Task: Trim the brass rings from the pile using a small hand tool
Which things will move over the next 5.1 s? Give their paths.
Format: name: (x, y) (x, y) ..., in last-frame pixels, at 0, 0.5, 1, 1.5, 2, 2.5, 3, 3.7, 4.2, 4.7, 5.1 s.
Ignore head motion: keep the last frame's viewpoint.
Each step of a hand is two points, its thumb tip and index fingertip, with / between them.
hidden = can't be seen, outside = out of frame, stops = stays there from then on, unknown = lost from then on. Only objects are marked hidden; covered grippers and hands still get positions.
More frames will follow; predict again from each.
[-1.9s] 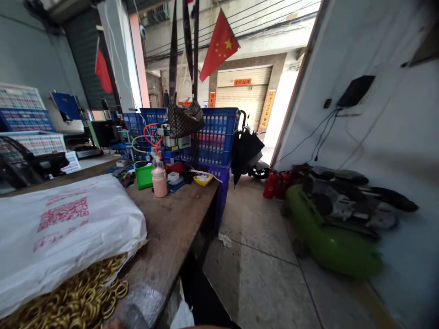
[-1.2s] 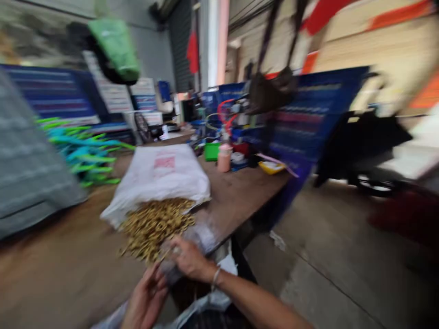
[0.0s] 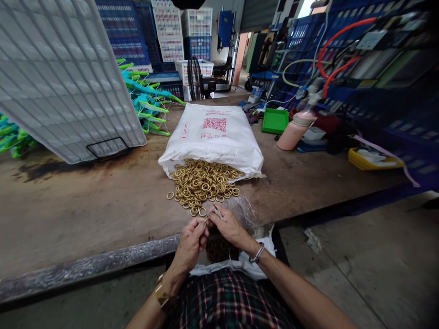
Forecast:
small trimming knife: (218, 213) (212, 224) (207, 209) (209, 208) (215, 210) (212, 213) (212, 214) (210, 225) (209, 211) (206, 225) (205, 229)
brass ring: (206, 220) (206, 224) (197, 248) (194, 244) hidden hidden hidden hidden hidden hidden hidden
brass ring: hidden hidden hidden hidden (203, 217) (203, 221) (204, 222) (203, 226) (202, 232) (198, 227) (197, 230)
left hand: (207, 220)/(207, 226) (206, 221)/(206, 231) (202, 225)/(203, 234) (197, 223)/(195, 228) (202, 219)/(202, 223) (203, 225)/(205, 228) (206, 223)/(207, 231) (202, 222)/(203, 230) (202, 231)/(207, 241) (195, 228)/(198, 236) (195, 229)/(195, 239)
right hand: (210, 212)/(210, 219) (216, 227)/(210, 226) (207, 212)/(206, 209) (210, 209)/(207, 209) (204, 216)/(206, 217) (204, 215)/(210, 222) (204, 216)/(209, 223) (214, 230)/(208, 228) (209, 213)/(209, 211) (208, 227)/(201, 225) (210, 234)/(201, 231)

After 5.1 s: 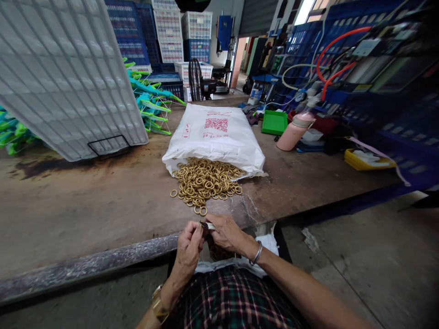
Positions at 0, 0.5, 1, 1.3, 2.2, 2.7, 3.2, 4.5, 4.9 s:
small trimming knife: (209, 226) (208, 228) (211, 214) (205, 211) (218, 218) (227, 212) (231, 209) (227, 213) (218, 221)
brass ring: (203, 227) (202, 227) (208, 233) (187, 248) hidden hidden hidden hidden hidden
brass ring: hidden hidden hidden hidden (209, 219) (221, 221) (218, 216) (214, 215) (214, 218)
left hand: (202, 225)/(201, 235) (201, 227)/(200, 238) (205, 233)/(210, 245) (192, 227)/(193, 228) (208, 216)/(208, 221) (221, 217)/(219, 221) unknown
right hand: (215, 231)/(205, 228) (213, 232)/(205, 231) (213, 217)/(210, 213) (205, 214)/(205, 208) (207, 218)/(216, 228) (218, 214)/(225, 223) (221, 209)/(220, 220) (222, 215)/(216, 215) (223, 225)/(217, 224)

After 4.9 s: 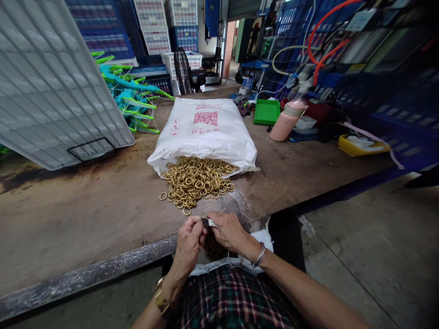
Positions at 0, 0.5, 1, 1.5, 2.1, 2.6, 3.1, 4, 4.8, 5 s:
small trimming knife: (210, 222) (223, 202) (232, 189) (225, 199) (215, 206) (213, 210) (212, 209) (208, 222) (197, 207) (195, 206)
brass ring: (204, 220) (209, 227) (198, 238) (196, 240) hidden hidden hidden hidden hidden hidden
brass ring: hidden hidden hidden (216, 202) (205, 219) (203, 219) (202, 221) (201, 223) (188, 239) (183, 241)
left hand: (205, 218)/(203, 225) (208, 225)/(206, 234) (205, 223)/(204, 222) (203, 218)/(201, 223) (203, 219)/(206, 218) (203, 218)/(205, 224) (203, 220)/(202, 227) (200, 220)/(199, 228) (188, 223)/(189, 236) (186, 224)/(186, 232)
right hand: (215, 225)/(209, 224) (228, 207)/(224, 203) (233, 190)/(231, 187) (218, 200)/(215, 204) (205, 215)/(206, 213) (205, 213)/(208, 219) (203, 213)/(205, 221) (213, 226)/(207, 225) (199, 210)/(197, 205) (199, 208)/(196, 204)

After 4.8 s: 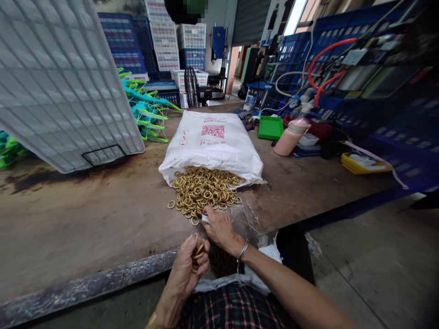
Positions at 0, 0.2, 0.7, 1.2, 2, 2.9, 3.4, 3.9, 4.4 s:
small trimming knife: (204, 218) (202, 216) (225, 208) (228, 207) (224, 215) (220, 219) (219, 224) (215, 227) (218, 215)
brass ring: (199, 250) (193, 252) (197, 239) hidden hidden hidden hidden hidden hidden
brass ring: hidden hidden (214, 212) (216, 215) (212, 221) (212, 225) stops
left hand: (199, 233)/(199, 247) (197, 234)/(195, 243) (202, 224)/(200, 228) (213, 222)/(212, 216) (212, 223)/(213, 227) (215, 223)/(214, 229) (211, 221)/(211, 230) (211, 222)/(209, 229) (213, 228)/(211, 238)
right hand: (206, 221)/(204, 215) (206, 219)/(204, 214) (220, 210)/(219, 213) (218, 213)/(218, 212) (217, 214)/(214, 211) (212, 219)/(217, 227) (217, 224)/(216, 229) (218, 228)/(213, 228) (222, 222)/(219, 219)

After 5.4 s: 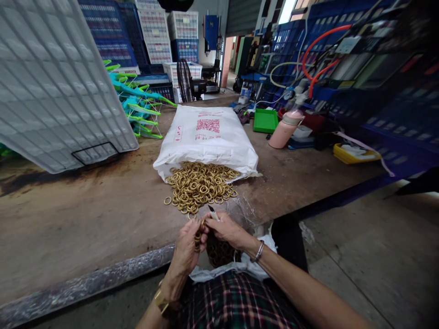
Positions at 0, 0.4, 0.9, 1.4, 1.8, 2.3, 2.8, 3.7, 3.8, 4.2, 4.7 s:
small trimming knife: (213, 214) (215, 213) (213, 218) (216, 211) (216, 211) (210, 224) (212, 214) (195, 215) (197, 214) (216, 202) (222, 206)
brass ring: (203, 222) (204, 222) (205, 221) (205, 220) (205, 220) (204, 222) (224, 251) hidden hidden hidden hidden
left hand: (202, 218)/(203, 224) (204, 222)/(202, 230) (204, 219)/(202, 220) (205, 220)/(204, 225) (204, 220)/(205, 226) (203, 220)/(204, 226) (223, 248)/(221, 257) (218, 247)/(221, 247) (220, 247)/(223, 248) (227, 248)/(228, 262) (214, 212)/(213, 216)
right hand: (204, 220)/(204, 226) (206, 219)/(206, 222) (208, 218)/(206, 223) (207, 212)/(211, 225) (208, 214)/(208, 221) (214, 227)/(209, 228) (216, 217)/(212, 216) (201, 217)/(197, 213) (203, 216)/(197, 213) (209, 204)/(212, 210) (213, 215)/(219, 218)

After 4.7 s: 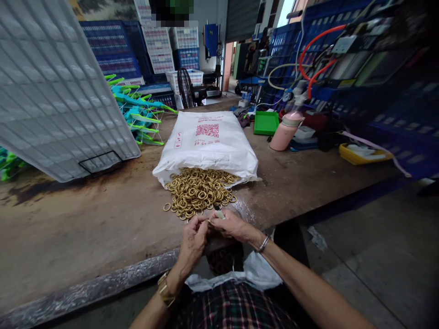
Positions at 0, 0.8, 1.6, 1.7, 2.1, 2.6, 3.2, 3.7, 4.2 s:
small trimming knife: (219, 213) (217, 216) (211, 228) (210, 228) (208, 227) (200, 220) (215, 217) (214, 223) (213, 218)
brass ring: (209, 221) (206, 225) (203, 227) (203, 227) (201, 228) (198, 233) (191, 243) hidden hidden
left hand: (211, 219)/(210, 222) (207, 225)/(208, 231) (203, 226)/(204, 231) (204, 226)/(204, 230) (204, 229)/(205, 236) (198, 231)/(200, 232) (192, 225)/(193, 229) (201, 223)/(200, 225) (206, 229)/(207, 230)
right hand: (209, 222)/(216, 225) (207, 222)/(210, 227) (214, 231)/(211, 234) (215, 233)/(210, 234) (215, 230)/(211, 226) (208, 224)/(201, 219) (215, 219)/(215, 216) (216, 224)/(212, 222) (206, 219)/(209, 227)

